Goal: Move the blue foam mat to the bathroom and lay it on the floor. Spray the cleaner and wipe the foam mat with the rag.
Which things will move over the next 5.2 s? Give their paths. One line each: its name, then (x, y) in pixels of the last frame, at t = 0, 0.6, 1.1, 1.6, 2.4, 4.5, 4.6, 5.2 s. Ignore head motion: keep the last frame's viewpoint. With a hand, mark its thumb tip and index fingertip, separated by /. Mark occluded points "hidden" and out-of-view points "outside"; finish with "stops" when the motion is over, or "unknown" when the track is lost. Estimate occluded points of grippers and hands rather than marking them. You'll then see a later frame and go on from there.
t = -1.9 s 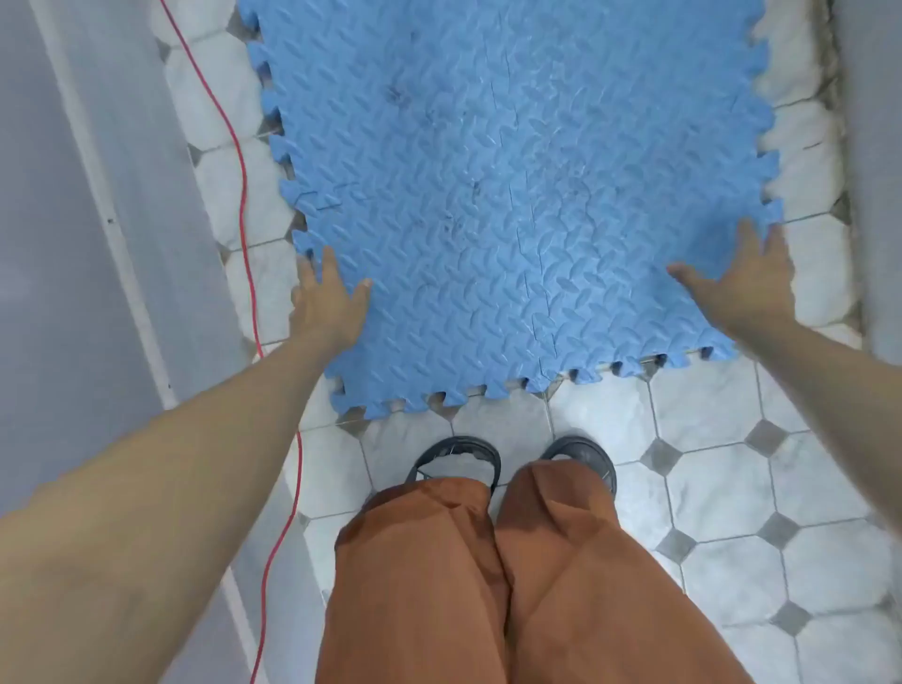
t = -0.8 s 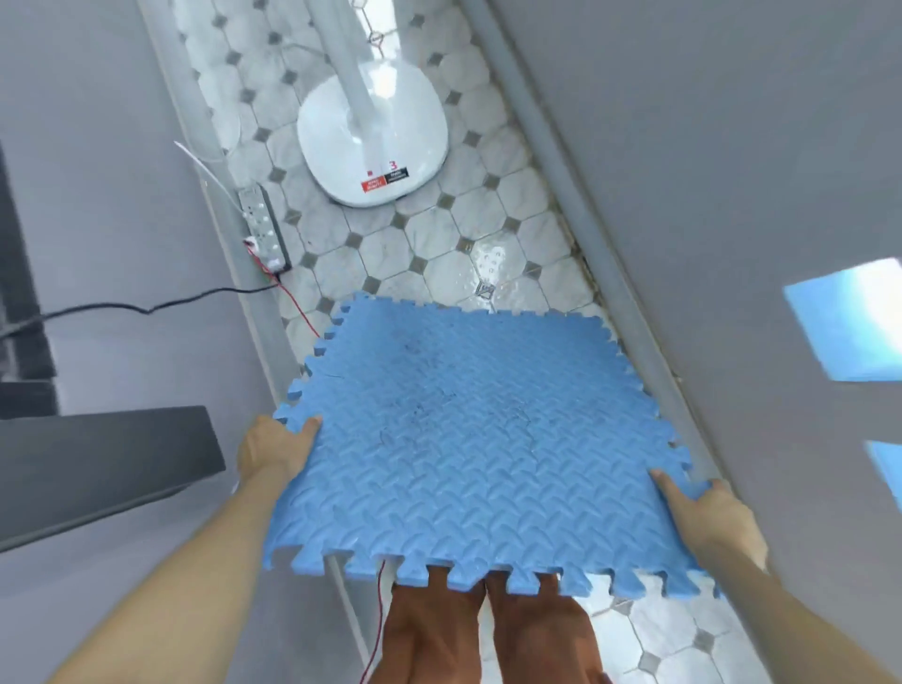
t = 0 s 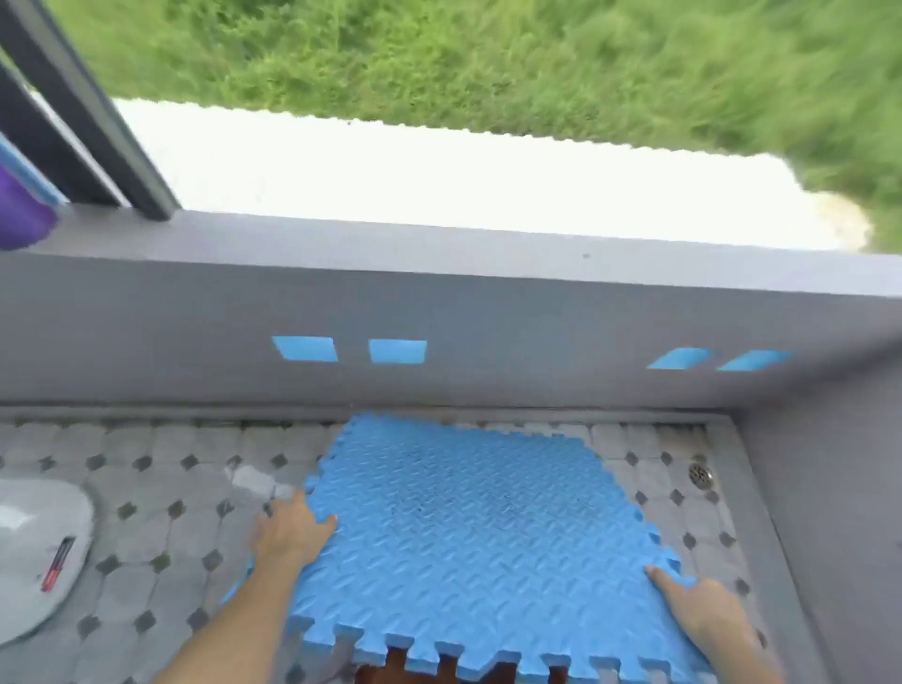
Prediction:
blue foam puzzle mat: (479, 522) (748, 572) (753, 562) (679, 552) (657, 537) stops
dark blue rag: hidden outside outside hidden hidden hidden hidden (684, 457)
orange spray bottle: hidden outside outside hidden hidden hidden hidden (639, 566)
left hand: (336, 516)/(301, 496) (653, 446)/(632, 407) (725, 445)/(712, 416) (652, 467)/(653, 448) (642, 468)/(648, 447) unknown
right hand: (645, 568)/(682, 611) outside outside (714, 673)/outside (666, 631)/(670, 659) unknown

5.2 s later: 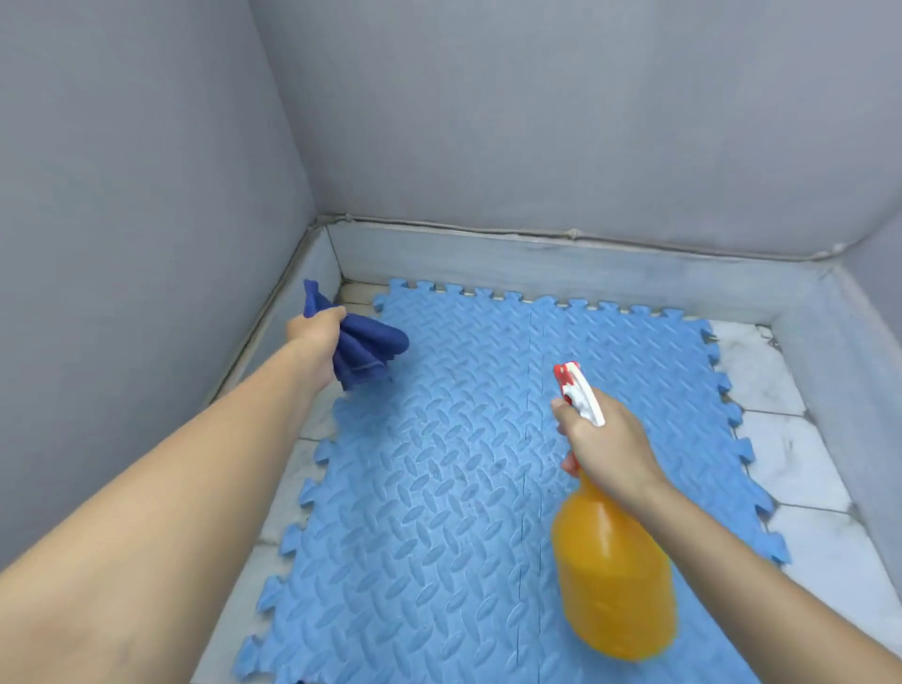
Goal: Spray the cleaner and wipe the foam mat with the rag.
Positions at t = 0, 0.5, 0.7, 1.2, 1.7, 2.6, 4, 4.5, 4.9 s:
dark blue rag: (358, 343) (305, 357) (290, 347) (374, 357) (396, 325) (409, 405) (369, 398) stops
orange spray bottle: (609, 550) (590, 628) (595, 661) (621, 679) (631, 637) (648, 574) outside outside outside
left hand: (344, 310)/(332, 318) (273, 315)/(284, 334) (256, 317)/(275, 338) (343, 313)/(360, 314) (383, 334)/(404, 314) (442, 455)/(434, 402) (397, 435)/(393, 399) (398, 430)/(388, 395) (390, 437)/(388, 403)
right hand: (560, 397)/(561, 414) (505, 480)/(521, 502) (511, 504)/(530, 535) (540, 491)/(544, 515) (590, 455)/(594, 474) (667, 426)/(673, 442) outside outside outside

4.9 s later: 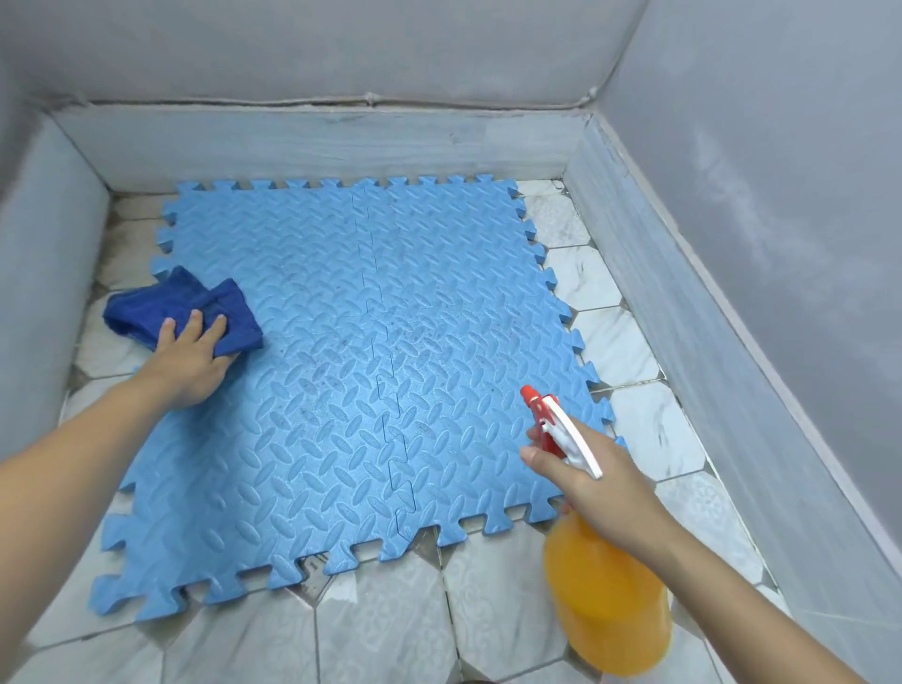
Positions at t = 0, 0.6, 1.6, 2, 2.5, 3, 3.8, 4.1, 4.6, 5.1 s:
dark blue rag: (183, 313) (184, 316) (183, 318) (180, 320) (177, 323) (179, 326) (180, 324) (191, 324) (208, 326) (226, 327)
orange spray bottle: (603, 571) (598, 562) (567, 545) (569, 546) (613, 599) (643, 639) (725, 479) (719, 480) (734, 482) (734, 482)
left hand: (223, 349)/(212, 317) (231, 349)/(215, 318) (228, 347)/(211, 325) (217, 351)/(208, 329) (205, 356)/(207, 337) (220, 353)/(212, 328) (222, 350)/(207, 328) unknown
right hand: (521, 446)/(538, 457) (560, 418)/(557, 443) (512, 423)/(523, 441) (528, 420)/(532, 436) (545, 458)/(554, 478) (571, 517)/(582, 529) (754, 435)/(776, 435) (754, 434)/(786, 428) (755, 472)/(862, 472) (492, 398)/(534, 339)

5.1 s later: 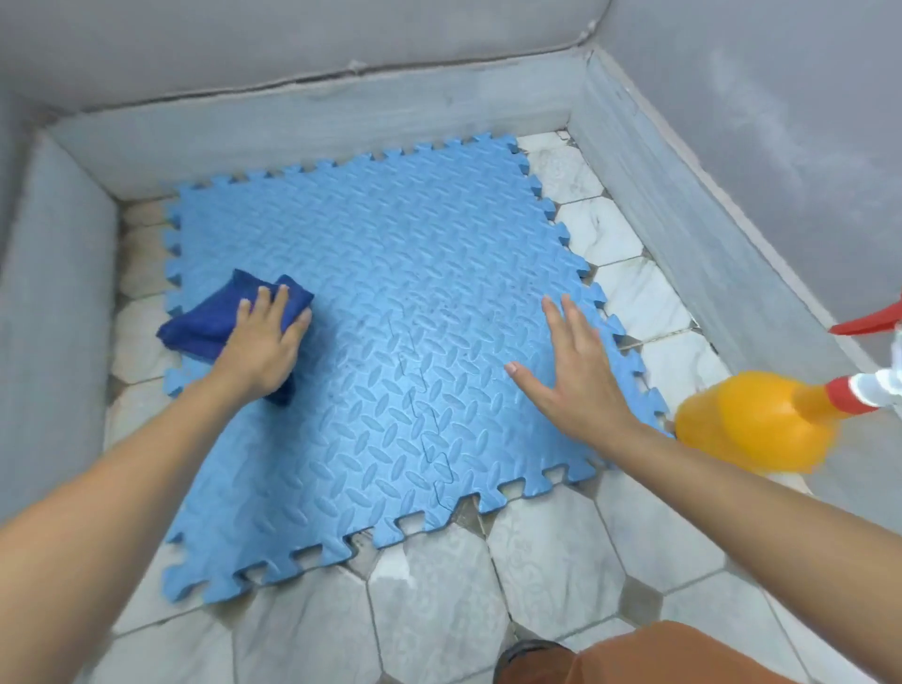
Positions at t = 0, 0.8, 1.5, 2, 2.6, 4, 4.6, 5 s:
dark blue rag: (237, 324) (198, 264) (261, 238) (280, 253) (198, 369) (458, 395) (483, 335) (453, 199)
left hand: (301, 323)/(293, 297) (256, 236)/(224, 222) (327, 261)/(310, 227) (324, 277)/(311, 251) (261, 388)/(241, 353) (464, 461)/(487, 407) (488, 395)/(521, 352) (492, 231)/(488, 202)
right hand: (509, 363)/(547, 298) (420, 275)/(430, 246) (423, 274)/(432, 247) (421, 275)/(430, 245) (442, 307)/(449, 274) (587, 327)/(596, 306) (599, 324)/(593, 290) (593, 326)/(581, 298)

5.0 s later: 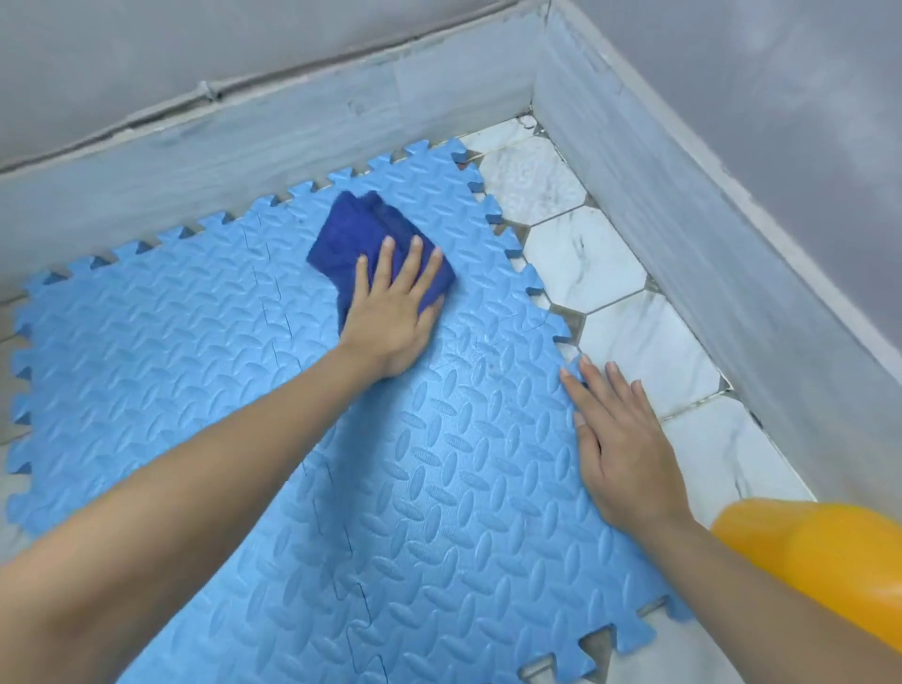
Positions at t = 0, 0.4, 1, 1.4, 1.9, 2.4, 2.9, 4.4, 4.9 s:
dark blue rag: (378, 257) (270, 250) (243, 213) (365, 212) (404, 286) (466, 320) (538, 519) (413, 394) (491, 323)
left hand: (436, 294)/(429, 249) (299, 292)/(284, 249) (274, 252)/(255, 218) (436, 229)/(422, 194) (448, 346)/(444, 296) (486, 372)/(489, 318) (529, 643)/(573, 568) (415, 471)/(428, 403) (496, 372)/(512, 323)
right hand: (585, 417)/(567, 371) (585, 418)/(566, 372) (579, 414)/(560, 372) (579, 414)/(558, 371) (583, 409)/(567, 361) (619, 447)/(609, 410) (639, 450)/(600, 421) (606, 460)/(608, 411) (611, 462)/(611, 416)

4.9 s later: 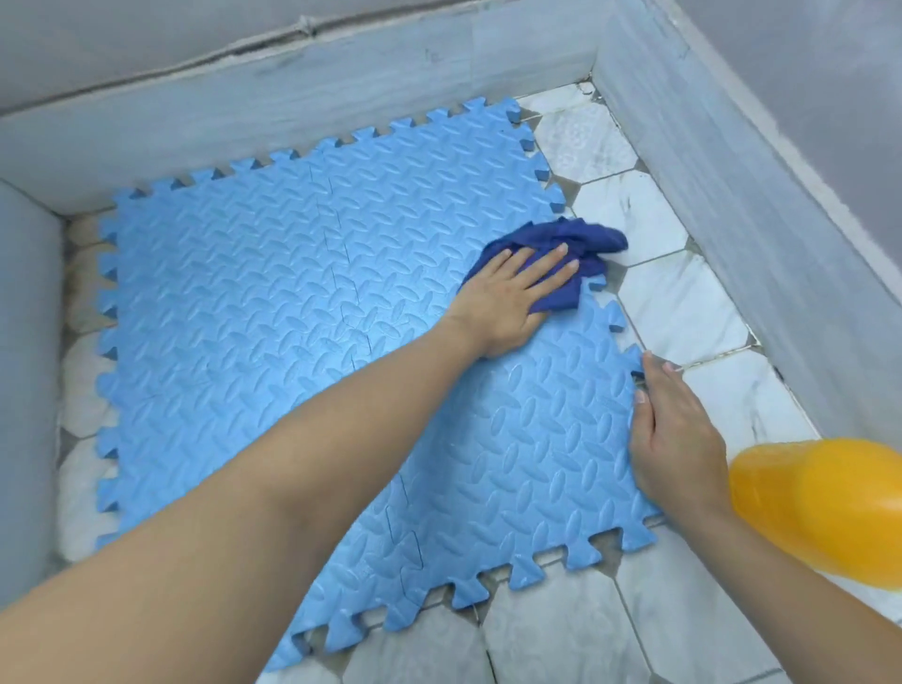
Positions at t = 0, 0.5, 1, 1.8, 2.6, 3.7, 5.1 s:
dark blue rag: (547, 262) (476, 442) (150, 480) (183, 304) (214, 196) (237, 280) (422, 412)
left hand: (546, 306)/(565, 265) (501, 555)/(528, 481) (201, 541)/(191, 478) (267, 303)/(243, 270) (295, 198)/(270, 172) (302, 310)/(295, 273) (417, 413)/(396, 393)
right hand: (645, 395)/(648, 358) (645, 396)/(648, 357) (635, 399)/(642, 369) (471, 288)/(482, 256) (468, 287)/(483, 254) (471, 289)/(482, 255) (486, 433)/(494, 429)

